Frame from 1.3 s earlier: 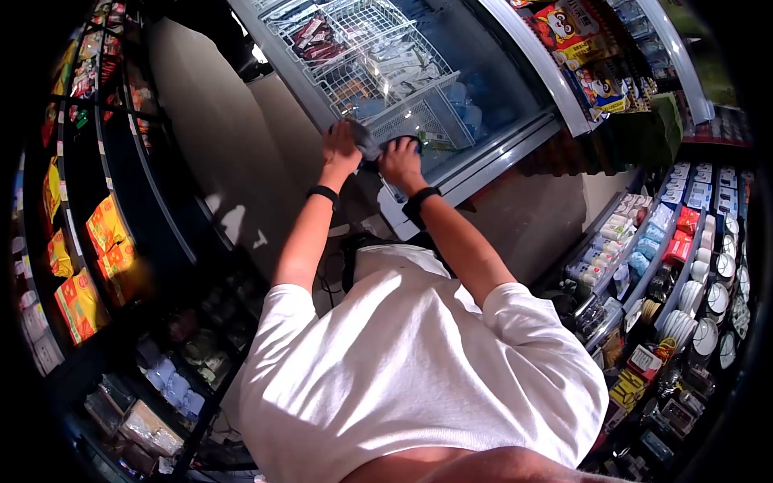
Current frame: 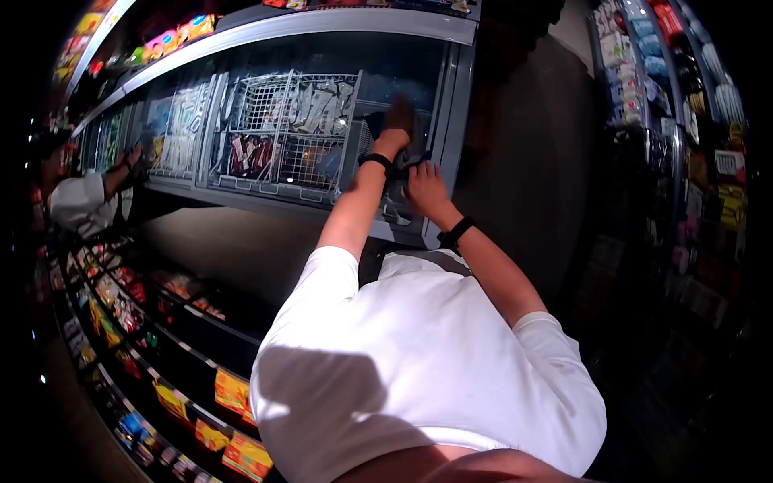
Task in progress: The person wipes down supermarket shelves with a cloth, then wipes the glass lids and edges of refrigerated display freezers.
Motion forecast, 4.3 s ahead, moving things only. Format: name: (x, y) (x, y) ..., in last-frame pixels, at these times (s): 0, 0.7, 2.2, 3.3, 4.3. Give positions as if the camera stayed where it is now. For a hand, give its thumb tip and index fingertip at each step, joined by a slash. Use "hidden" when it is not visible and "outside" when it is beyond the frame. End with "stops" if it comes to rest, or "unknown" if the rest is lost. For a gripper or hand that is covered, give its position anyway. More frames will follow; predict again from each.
dark gray and blue cleaning cloth: (394, 130) (284, 176) (282, 181) (320, 197) (353, 190)
left hand: (408, 121)/(406, 97) (262, 171)/(237, 161) (271, 204)/(250, 175) (319, 202)/(324, 184) (357, 171)/(368, 163)
right hand: (404, 189)/(416, 171) (309, 213)/(310, 203) (304, 215)/(309, 207) (338, 222)/(345, 215) (365, 179)/(377, 163)

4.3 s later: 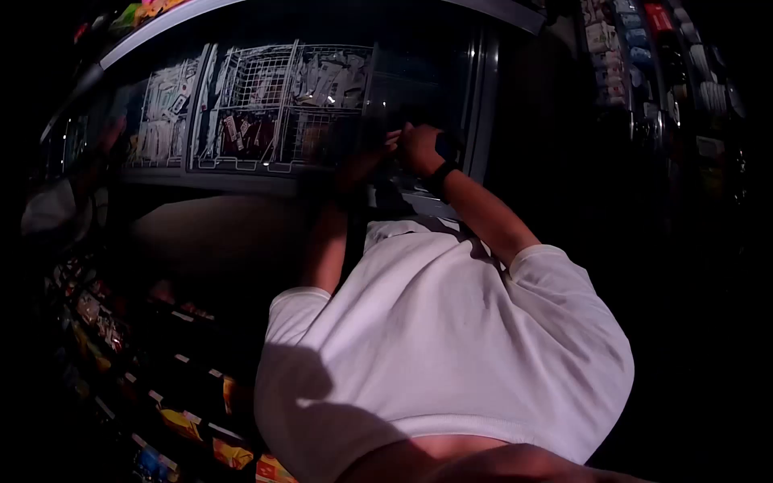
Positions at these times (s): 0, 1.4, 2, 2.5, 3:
dark gray and blue cleaning cloth: (393, 163) (427, 122) (288, 143) (307, 181) (420, 193)
left hand: (406, 143)/(412, 134) (447, 140)/(440, 129) (303, 152)/(294, 131) (316, 184)/(301, 163) (427, 200)/(423, 174)
right hand: (401, 152)/(414, 136) (417, 176)/(430, 148) (308, 185)/(318, 164) (333, 210)/(344, 196) (421, 237)/(432, 232)

